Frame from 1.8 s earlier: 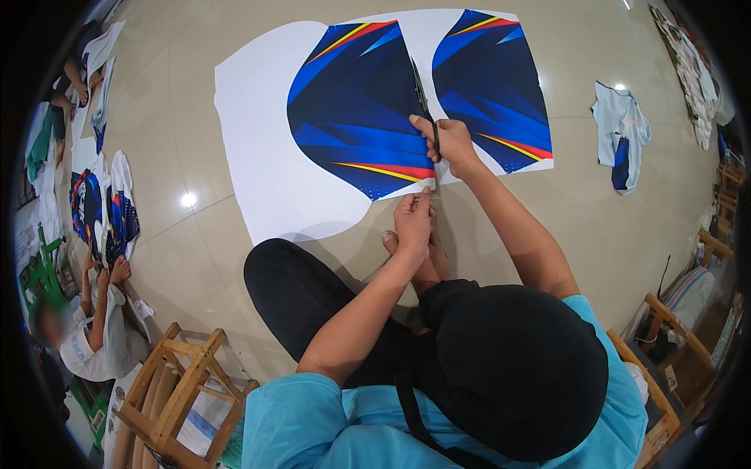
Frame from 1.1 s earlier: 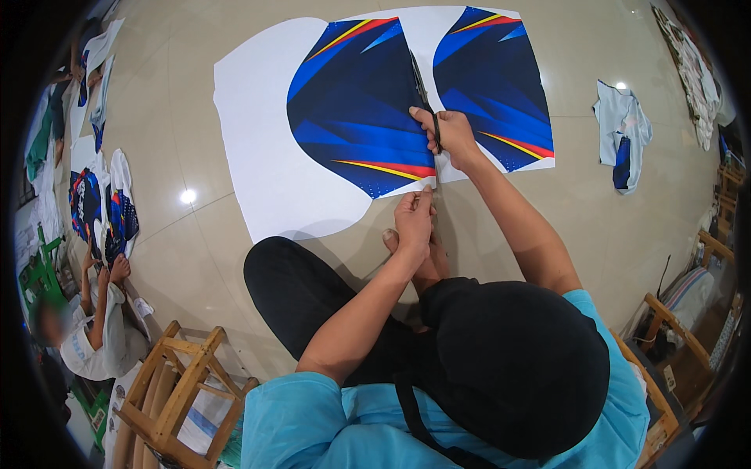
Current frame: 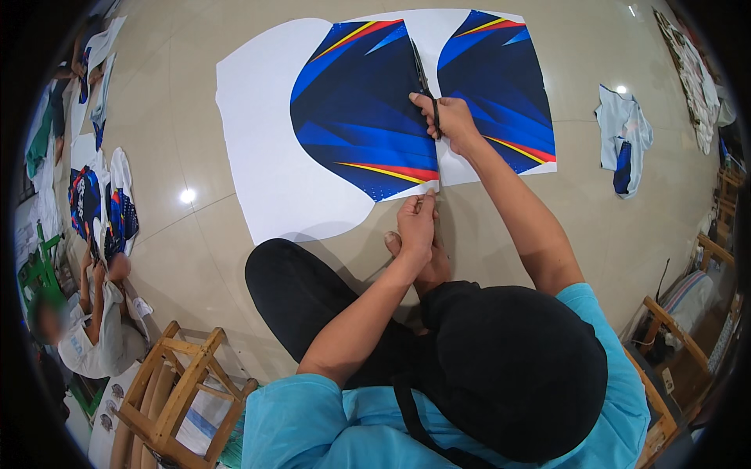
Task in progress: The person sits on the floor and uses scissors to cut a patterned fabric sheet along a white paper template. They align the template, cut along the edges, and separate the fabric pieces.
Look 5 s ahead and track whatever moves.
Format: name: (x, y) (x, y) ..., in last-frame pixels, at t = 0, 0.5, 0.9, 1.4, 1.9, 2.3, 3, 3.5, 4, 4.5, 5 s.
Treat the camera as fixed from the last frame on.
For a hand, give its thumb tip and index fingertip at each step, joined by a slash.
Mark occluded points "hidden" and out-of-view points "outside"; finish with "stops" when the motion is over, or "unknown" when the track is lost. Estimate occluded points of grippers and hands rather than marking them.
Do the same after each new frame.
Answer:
black scissors: (426, 89) (426, 88) (423, 77) (422, 74) (420, 66) (419, 65) (417, 55) (415, 54) (414, 43) (504, 223) (501, 253)
left hand: (432, 191)/(436, 200) (432, 191)/(436, 202) (432, 192)/(436, 203) (432, 192)/(436, 204) (432, 191)/(435, 202) (432, 191)/(435, 202) (432, 193)/(437, 202) (432, 191)/(436, 200) (432, 193)/(438, 202) (435, 190)/(440, 193) (431, 203)/(422, 164)
right hand: (411, 97)/(427, 113) (410, 100)/(426, 116) (408, 85)/(423, 103) (406, 84)/(421, 100) (405, 74)/(420, 91) (402, 75)/(419, 88) (399, 63)/(415, 78) (398, 63)/(415, 79) (402, 50)/(416, 66) (488, 237)/(505, 245) (489, 273)/(496, 271)

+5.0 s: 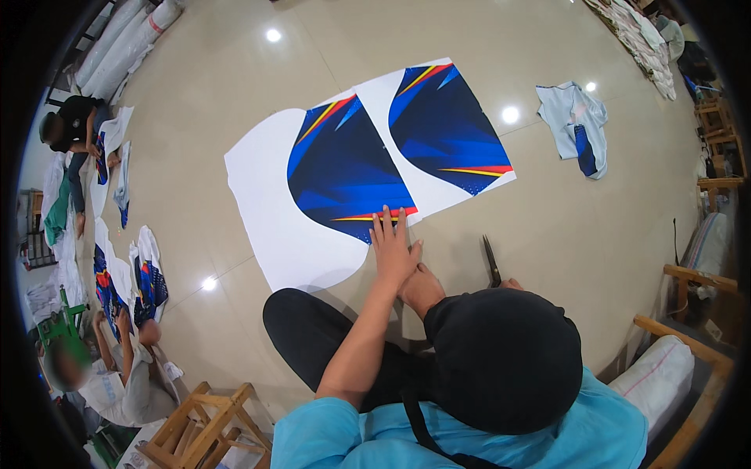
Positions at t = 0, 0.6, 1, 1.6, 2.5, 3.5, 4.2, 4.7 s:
blue patterned fabric piece with narrow white margin: (446, 129) (444, 126) (440, 150) (438, 231) (311, 176) (371, 147) (397, 192) (389, 178)
blue patterned fabric piece with wide white margin: (317, 188) (317, 188) (317, 188) (317, 188) (317, 188) (290, 157) (356, 124) (371, 124)
left hand: (418, 241)/(401, 209) (423, 247)/(414, 219) (443, 218)/(457, 218) (426, 251)/(420, 237) (332, 233)/(336, 228) (371, 204)/(371, 212) (339, 229)/(336, 234) (313, 190)/(322, 193)
right hand: (492, 294)/(499, 291) (497, 164)/(509, 162) (476, 175)/(468, 169) (462, 185)/(451, 184) (312, 82)/(318, 89) (417, 89)/(427, 85) (477, 202)/(485, 203) (476, 142)/(469, 140)

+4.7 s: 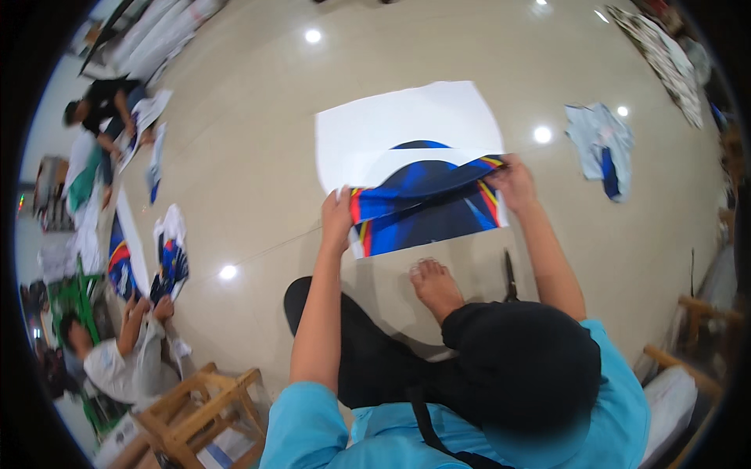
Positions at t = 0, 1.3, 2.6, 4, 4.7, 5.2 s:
blue patterned fabric piece with narrow white margin: (422, 183) (425, 187) (407, 87) (426, 190) stops
left hand: (348, 185)/(356, 189) (363, 224)/(358, 226) (293, 101)/(297, 104) (357, 237)/(351, 245) stops
right hand: (509, 159)/(502, 157) (492, 202)/(508, 194) (506, 67)/(508, 63) (502, 212)/(509, 207) (502, 218)/(510, 214) (504, 218)/(511, 214)

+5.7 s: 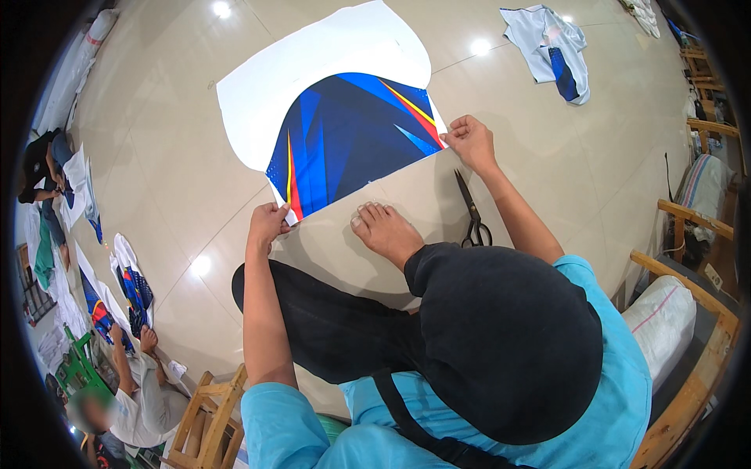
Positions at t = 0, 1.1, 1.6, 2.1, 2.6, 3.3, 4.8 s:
left hand: (289, 203)/(288, 214) (289, 199)/(288, 208) (285, 187)/(284, 198) (272, 161)/(269, 169) (271, 156)/(267, 160) (265, 139)/(260, 147) (254, 135)/(250, 141)
right hand: (443, 135)/(454, 130) (379, 212)/(385, 199) (367, 221)/(371, 208) (367, 217)/(370, 205) (394, 191)/(400, 179) (428, 103)/(446, 93) (405, 59)/(417, 48)

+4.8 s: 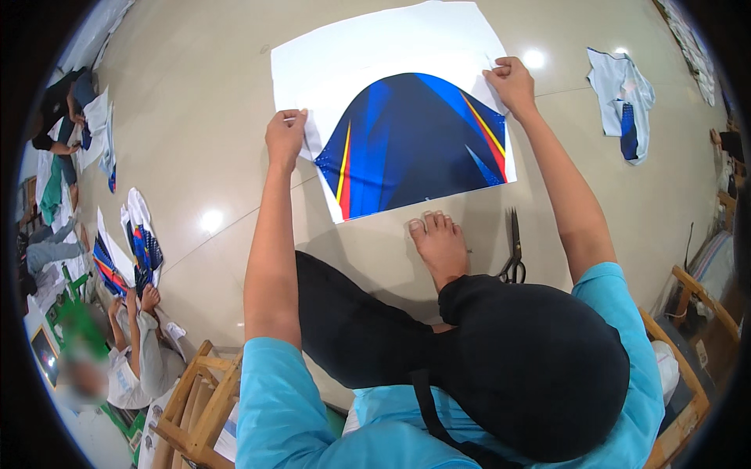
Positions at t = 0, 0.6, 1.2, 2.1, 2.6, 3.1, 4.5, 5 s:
blue patterned fabric piece with narrow white margin: (413, 136) (412, 135) (411, 135) (413, 134) (391, 147) stops
blue patterned fabric piece with wide white margin: (383, 35) (383, 35) (383, 35) (398, 32) (390, 40) (397, 40) (389, 43) (389, 43)
left hand: (305, 113)/(299, 118) (333, 198)/(319, 189) (335, 200)/(318, 192) (334, 197)/(325, 202) (307, 200)/(292, 198) (361, 186)/(351, 162) (471, 183)/(474, 147) (436, 165)/(424, 130)
right hand: (483, 72)/(497, 63) (489, 88)/(501, 75) (491, 89)/(500, 76) (496, 165)/(507, 165) (480, 184)/(489, 178) (469, 188)/(478, 178) (499, 277)/(513, 264) (418, 231)/(420, 219)

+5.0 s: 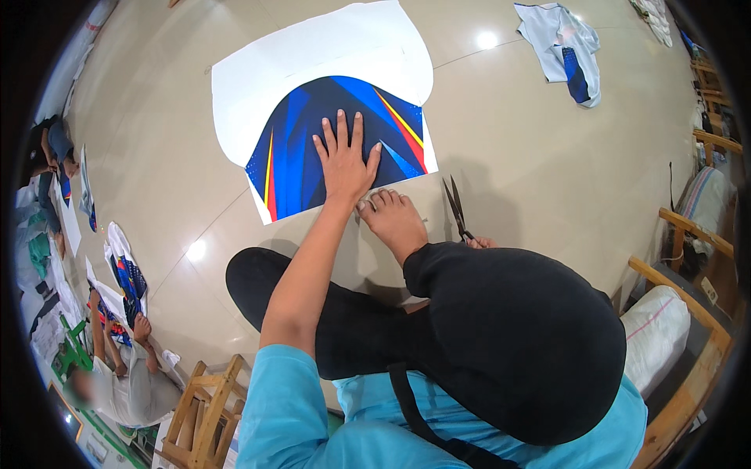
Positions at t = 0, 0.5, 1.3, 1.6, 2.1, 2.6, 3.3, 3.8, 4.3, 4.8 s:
black scissors: (460, 220) (442, 217) (443, 209) stops
right hand: (372, 214)/(372, 202) (371, 214)/(369, 203) (439, 233)/(447, 242) (440, 232)/(449, 242) (440, 233)/(450, 242) (440, 232)/(449, 242) (440, 233)/(449, 245) (437, 234)/(446, 244) stops

